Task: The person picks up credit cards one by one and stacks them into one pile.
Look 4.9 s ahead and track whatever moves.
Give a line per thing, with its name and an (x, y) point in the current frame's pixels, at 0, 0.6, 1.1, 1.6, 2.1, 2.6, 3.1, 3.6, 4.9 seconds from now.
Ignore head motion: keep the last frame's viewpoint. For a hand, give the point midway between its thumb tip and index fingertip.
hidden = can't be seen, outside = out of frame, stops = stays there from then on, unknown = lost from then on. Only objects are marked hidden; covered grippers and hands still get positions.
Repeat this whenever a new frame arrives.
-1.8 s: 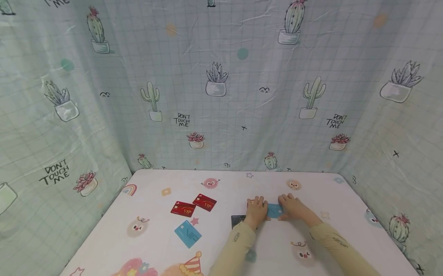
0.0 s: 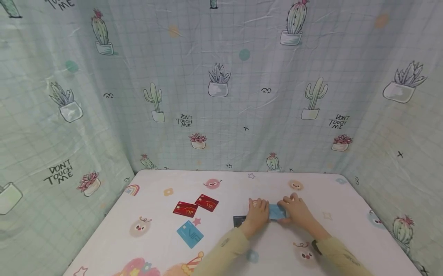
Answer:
light blue VIP card: (276, 212) (274, 213) (270, 215) (264, 218) (256, 221) (251, 220) (249, 220) stops
left hand: (268, 212) (266, 212) (261, 215) (255, 219) (244, 221) (241, 221) (239, 220) (239, 222) (239, 223)
right hand: (278, 214) (275, 215) (270, 217) (266, 220) (259, 221) (254, 220) (253, 221) stops

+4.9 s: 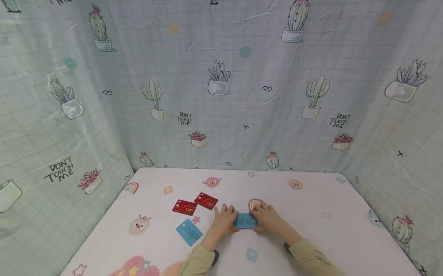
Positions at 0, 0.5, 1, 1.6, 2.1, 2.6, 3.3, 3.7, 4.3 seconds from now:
left hand: (238, 222) (238, 223) (238, 223) (238, 223) (238, 221) (235, 225) (223, 231) (212, 235) (197, 237)
right hand: (250, 222) (250, 222) (250, 222) (251, 222) (250, 220) (249, 220) (240, 225) (230, 228) (217, 233)

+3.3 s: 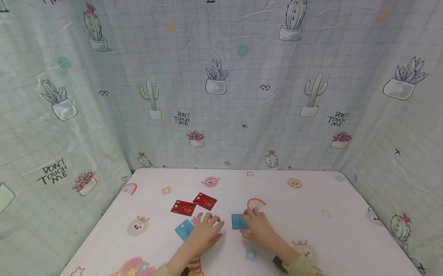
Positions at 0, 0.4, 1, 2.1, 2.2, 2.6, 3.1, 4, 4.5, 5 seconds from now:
left hand: (222, 231) (211, 235) (195, 238) (181, 233) (181, 233) (181, 234) (182, 236) (186, 232) stops
right hand: (239, 225) (228, 228) (215, 233) (196, 237) (194, 237) (190, 242) (193, 241) (195, 234) stops

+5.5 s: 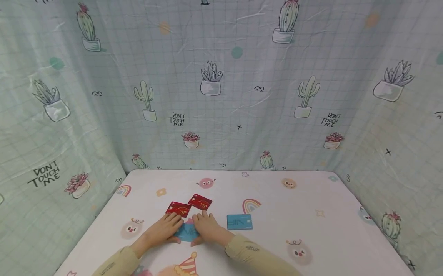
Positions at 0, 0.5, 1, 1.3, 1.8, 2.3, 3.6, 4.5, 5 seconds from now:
light blue VIP card: (186, 232) (186, 233) (186, 233) (186, 233) (187, 234) (192, 235) (217, 237) (231, 235) (236, 232)
left hand: (181, 233) (181, 234) (181, 234) (180, 234) (182, 236) (186, 237) (208, 240) (220, 238) (225, 234)
right hand: (190, 234) (189, 235) (189, 235) (189, 235) (191, 235) (196, 237) (221, 238) (235, 236) (241, 232)

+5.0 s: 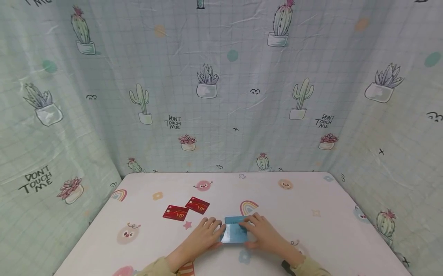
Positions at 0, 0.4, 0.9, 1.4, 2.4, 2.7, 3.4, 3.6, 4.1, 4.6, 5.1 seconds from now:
light blue VIP card: (234, 234) (236, 230) (237, 225) (236, 222) (238, 223) stops
left hand: (223, 236) (225, 232) (226, 227) (226, 225) (229, 225) (229, 226) (229, 227) (229, 227) (229, 227) (229, 227) (223, 227)
right hand: (240, 235) (242, 231) (243, 227) (242, 224) (244, 225) (244, 225) (244, 225) (244, 225) (244, 225) (242, 224) (237, 223)

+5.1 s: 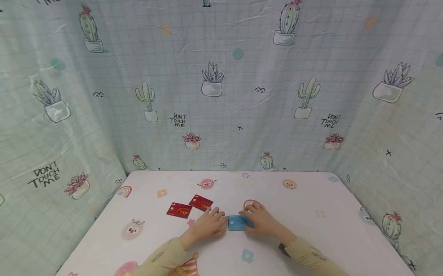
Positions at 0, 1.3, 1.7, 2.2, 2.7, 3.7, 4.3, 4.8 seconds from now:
left hand: (226, 225) (198, 217) (192, 212) (190, 206) (195, 203) (199, 203) stops
right hand: (240, 222) (215, 216) (208, 214) (203, 211) (203, 208) stops

